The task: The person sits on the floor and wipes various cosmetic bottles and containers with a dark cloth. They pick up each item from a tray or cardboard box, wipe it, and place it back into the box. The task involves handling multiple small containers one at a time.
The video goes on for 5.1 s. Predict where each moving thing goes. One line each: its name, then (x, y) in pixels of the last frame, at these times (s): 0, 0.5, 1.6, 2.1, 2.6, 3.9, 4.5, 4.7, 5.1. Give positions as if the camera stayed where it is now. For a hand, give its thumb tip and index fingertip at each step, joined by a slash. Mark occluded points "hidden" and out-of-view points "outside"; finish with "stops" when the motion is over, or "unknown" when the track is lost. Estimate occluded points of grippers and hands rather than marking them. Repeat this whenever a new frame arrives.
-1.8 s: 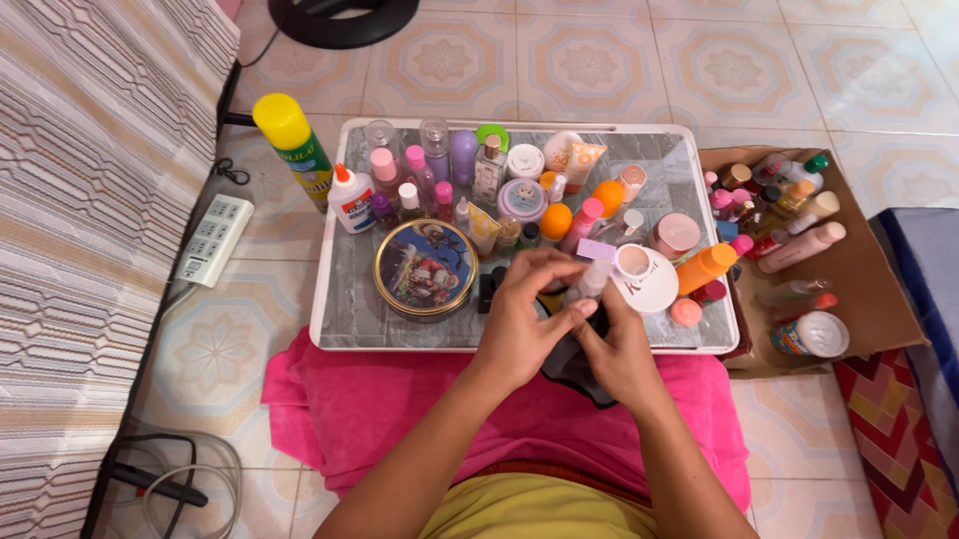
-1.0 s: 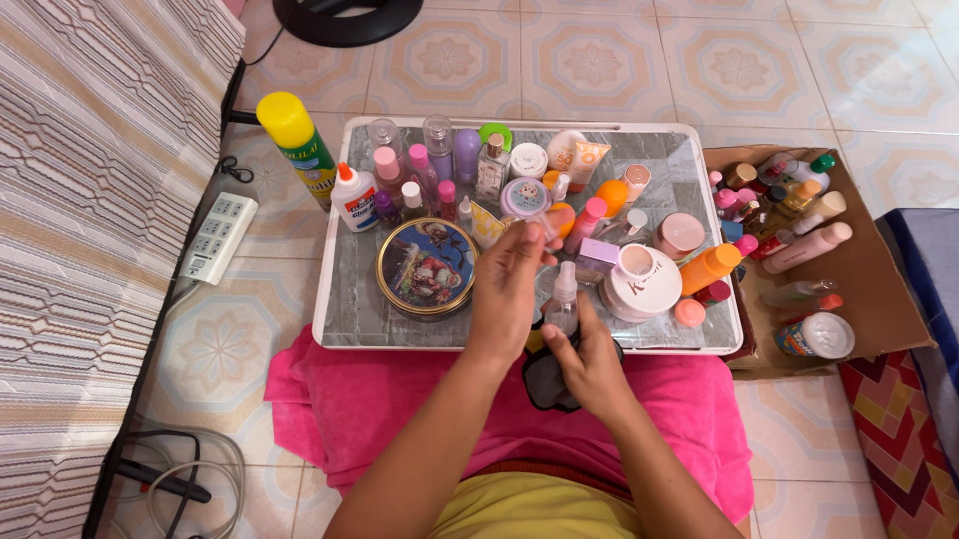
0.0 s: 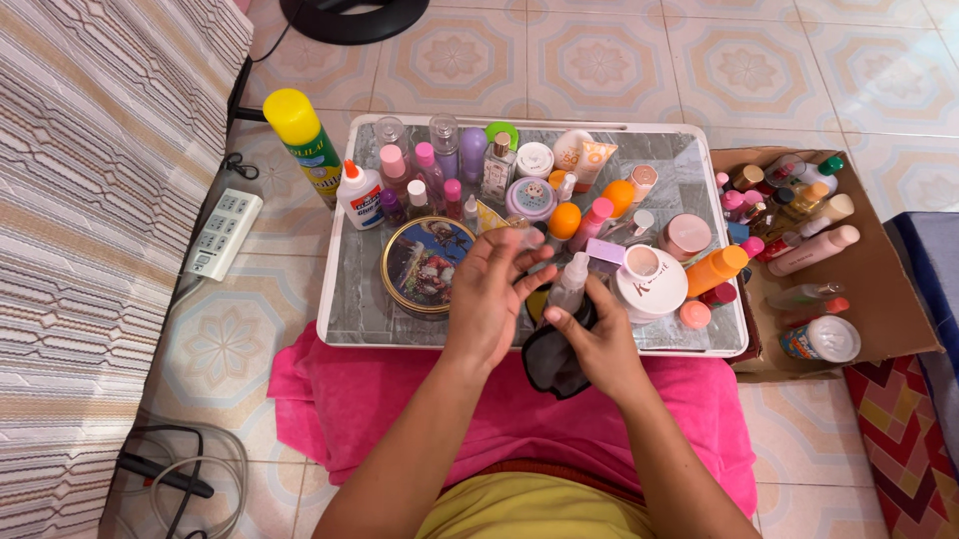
dark gray cloth: (553, 358) (553, 357) (563, 365) (559, 366) (581, 360) hidden hidden hidden (882, 305)
small clear spray bottle: (566, 290) (550, 290) (561, 292) (565, 274) (600, 276) (777, 239) (763, 236) stops
small clear spray cap: (532, 238) (549, 257) (563, 275) (566, 255) (604, 248) (785, 233) (773, 229) stops
left hand: (506, 239)/(520, 238) (556, 259)/(541, 242) (569, 284)/(566, 263) (581, 289)/(574, 229) (617, 268)/(624, 219) (810, 275)/(799, 251) (806, 279)/(793, 259) (837, 270)/(820, 231) (955, 290)/(951, 230)
right hand: (547, 310)/(556, 281) (535, 311)/(558, 278) (544, 311)/(557, 282) (553, 311)/(568, 280) (578, 316)/(598, 276) (788, 239)/(781, 237) (768, 258)/(765, 250) (796, 251)/(784, 247) (946, 244)/(919, 235)

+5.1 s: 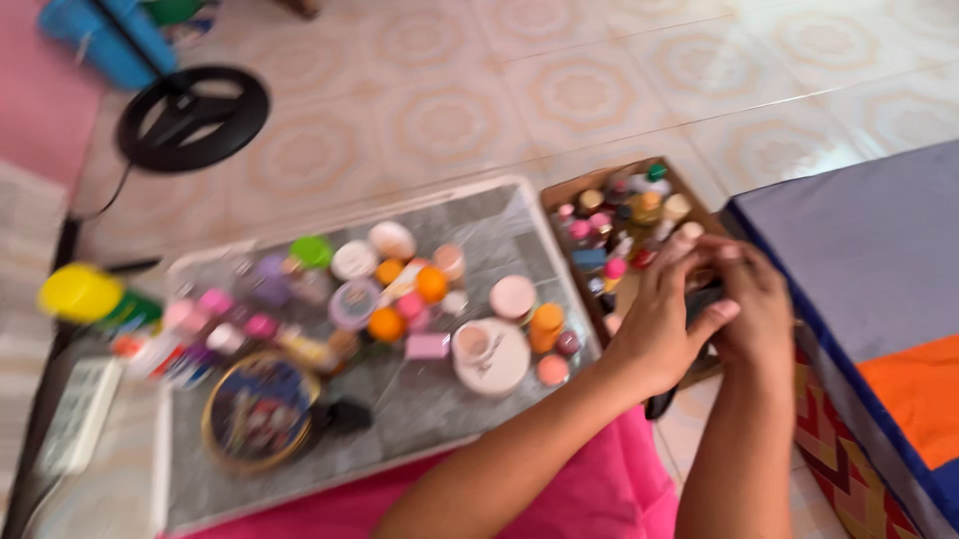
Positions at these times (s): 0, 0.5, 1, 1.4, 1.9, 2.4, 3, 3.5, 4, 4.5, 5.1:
dark gray cloth: (686, 329) (445, 490) (370, 486) outside (89, 496) (206, 368) (217, 353) (309, 416) (351, 467) (375, 461) (390, 452)
pink body mist bottle: (181, 295) (181, 295) (181, 295) (181, 295) (181, 295) (169, 299) (180, 293) (138, 430) (362, 489) (352, 437) (365, 417)
clear mist bottle cap: (165, 281) (165, 281) (165, 281) (165, 281) (165, 281) hidden hidden (89, 397) (231, 406) (336, 412) (333, 377)
left hand: (727, 308)/(704, 248) (404, 428)/(398, 383) (353, 530)/(319, 461) (289, 525)/(244, 450) (127, 362)/(72, 347) (159, 276)/(142, 263) (182, 264)/(169, 272) (136, 435)/(91, 356) (388, 500)/(369, 463) (350, 464)/(346, 425) (323, 425)/(335, 382)
right hand: (726, 249)/(706, 243) (499, 423)/(485, 420) (401, 501)/(414, 431) (384, 522)/(387, 492) (90, 459)/(41, 437) (134, 328)/(167, 298) (161, 306)/(187, 284) (333, 374)/(340, 365) (370, 485)/(361, 465) (360, 482)/(384, 448) (396, 457)/(408, 399)

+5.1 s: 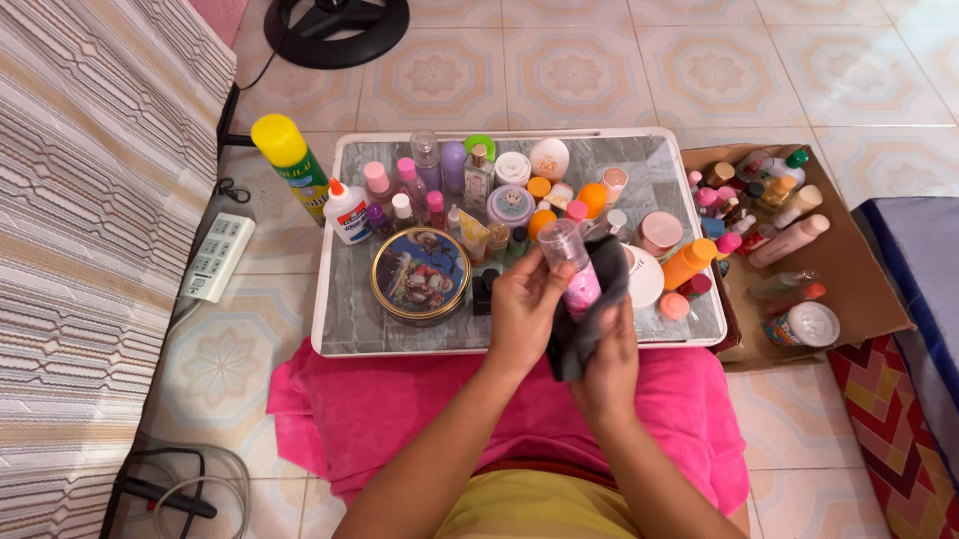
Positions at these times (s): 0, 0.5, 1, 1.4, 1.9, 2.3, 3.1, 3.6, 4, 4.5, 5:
dark gray cloth: (593, 311) (598, 315) (575, 254) (599, 285) (595, 271) (610, 292) (588, 341) (587, 346) (589, 352) (578, 373) (645, 356)
pink body mist bottle: (577, 280) (574, 285) (566, 291) (578, 304) (576, 289) (578, 322) (569, 296) (579, 294) (576, 302) (563, 318) (591, 294)
clear mist bottle cap: (560, 241) (547, 239) hidden hidden hidden (582, 280) (563, 267) (519, 248) (521, 250) (552, 271) (601, 264)
left hand: (568, 268)/(570, 242) (542, 253)/(563, 253) (560, 276)/(577, 263) (574, 291)/(575, 287) (574, 276)/(581, 270) (574, 293)/(576, 285) (575, 275)/(565, 229) (484, 239)/(550, 220) (485, 240)/(549, 229) (562, 267)/(561, 244) (601, 291)/(592, 260)
right hand: (614, 310)/(606, 278) (614, 309)/(614, 288) (586, 265)/(585, 224) (614, 293)/(614, 277) (595, 295)/(620, 245) (618, 287)/(617, 258) (563, 326)/(575, 293) (571, 318)/(581, 287) (570, 326)/(577, 293) (560, 334)/(559, 305) (628, 316)/(626, 290)

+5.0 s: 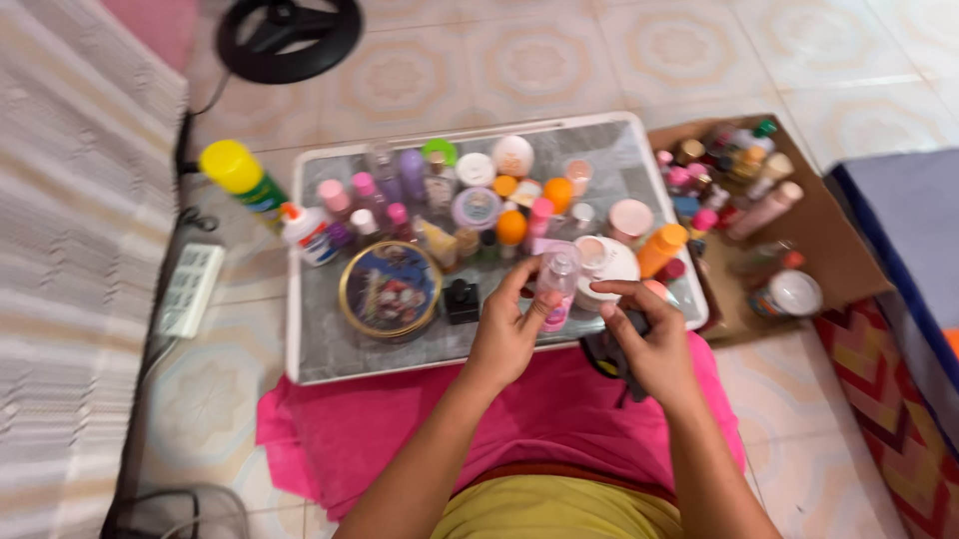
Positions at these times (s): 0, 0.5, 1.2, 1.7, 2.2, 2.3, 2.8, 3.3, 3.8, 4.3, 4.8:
dark gray cloth: (617, 352) (821, 353) (775, 321) (795, 323) (432, 189) (444, 142) (411, 128) (474, 223) (503, 322) (512, 310) (508, 330)
pink body mist bottle: (554, 296) (822, 295) (719, 284) hidden hidden hidden hidden hidden hidden hidden hidden
clear mist bottle cap: (560, 265) (846, 272) (720, 276) hidden hidden hidden hidden hidden hidden hidden hidden
lavender body mist bottle: (388, 180) (388, 180) (388, 180) (388, 180) (388, 180) (388, 180) (364, 177) (439, 204) (496, 330) (507, 319) (500, 295)
clear mist bottle cap: (379, 156) (379, 156) (379, 156) (379, 156) (379, 156) (379, 156) (413, 160) (466, 167) (480, 202) (491, 232) (501, 257)
left hand: (563, 293)/(554, 261) (790, 367)/(774, 307) (774, 341)/(735, 296) (760, 295)/(763, 247) (331, 168)/(313, 140) (321, 173)/(306, 146) (312, 165)/(300, 140) (441, 223)/(409, 168) (503, 344)/(489, 296) (510, 336)/(502, 295) (489, 297)/(495, 265)
right hand: (597, 313)/(593, 286) (800, 310)/(831, 297) (720, 297)/(727, 274) (779, 269)/(765, 249) (385, 177)/(380, 140) (375, 149)/(362, 135) (355, 152)/(358, 148) (425, 208)/(402, 156) (510, 286)/(501, 272) (531, 292)/(523, 271) (509, 337)/(535, 292)

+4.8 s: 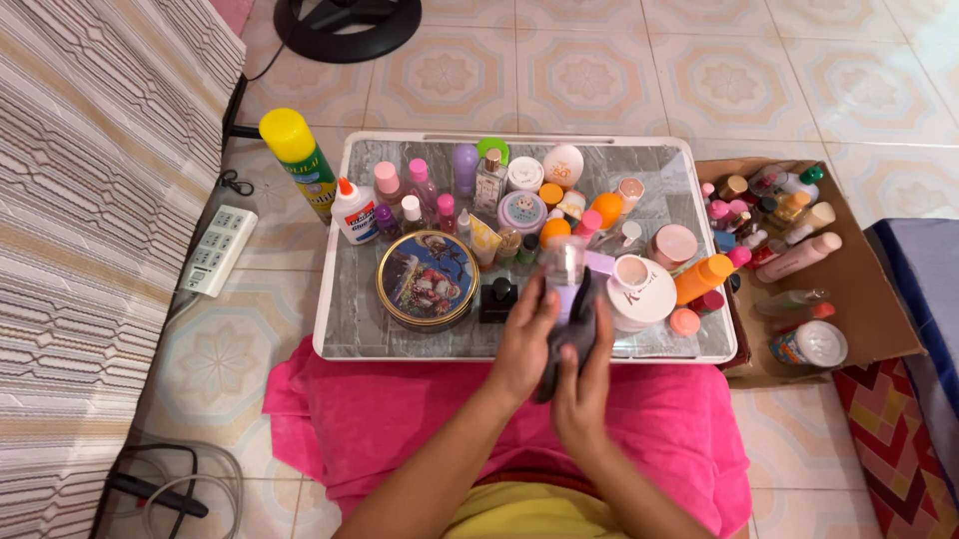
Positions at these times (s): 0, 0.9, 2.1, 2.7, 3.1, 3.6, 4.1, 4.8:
dark gray cloth: (572, 332) (612, 284) (587, 320) (594, 310) (562, 338) (629, 351) (616, 347) (597, 360)
lavender body mist bottle: (560, 298) (578, 314) (571, 315) (573, 306) (561, 297) (585, 315) (590, 307) (574, 315)
clear mist bottle cap: (563, 260) (577, 265) hidden hidden (569, 263) (581, 267) (589, 280) (521, 260)
left hand: (557, 298)/(562, 267) (549, 298)/(576, 290) (559, 298)/(572, 302) (560, 297)/(574, 305) (540, 280)/(572, 286) (564, 288)/(579, 281) (601, 307)/(598, 251) (487, 248)/(530, 237)
right hand: (574, 339)/(604, 299) (609, 295)/(618, 260) (578, 313)/(601, 273) (587, 294)/(606, 264) (564, 361)/(559, 320) (615, 333)/(620, 301) (580, 334)/(595, 296) (564, 336)/(581, 311)

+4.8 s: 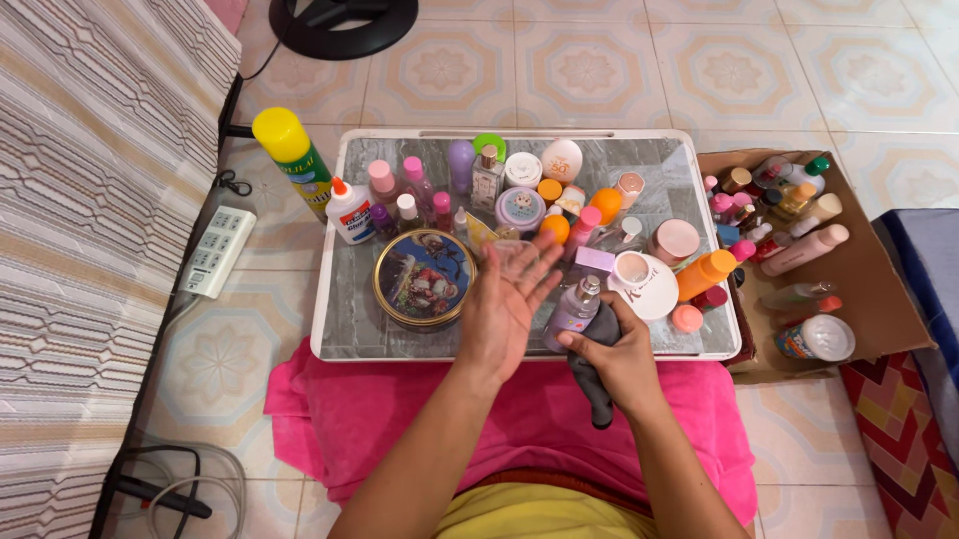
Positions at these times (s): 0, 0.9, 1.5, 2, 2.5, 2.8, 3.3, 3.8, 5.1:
dark gray cloth: (596, 359) (596, 363) (614, 377) (782, 433) (774, 393) (764, 387) (818, 403) (689, 374) (678, 259)
lavender body mist bottle: (572, 313) (570, 317) (566, 310) (797, 366) hidden hidden hidden hidden hidden
clear mist bottle cap: (517, 259) (562, 284) (565, 276) (821, 363) hidden hidden hidden hidden hidden
glass perfume bottle with gold cap: (485, 180) (485, 180) (485, 180) (485, 180) (485, 180) (485, 180) (485, 180) (485, 180) (582, 297)
left hand: (480, 249)/(524, 236) (585, 308)/(562, 263) (573, 300)/(560, 257) (810, 386)/(834, 333) (823, 329)/(853, 318) (803, 331)/(823, 315) (846, 337)/(864, 326) (668, 284)/(687, 271) (581, 316)/(572, 281)
right hand: (562, 336)/(579, 310) (559, 343)/(577, 304) (603, 321)/(596, 311) (768, 376)/(794, 346) (758, 356)/(774, 353) (739, 352)/(749, 353) (812, 351)/(824, 334) (656, 313)/(646, 299) (694, 217)/(669, 213)

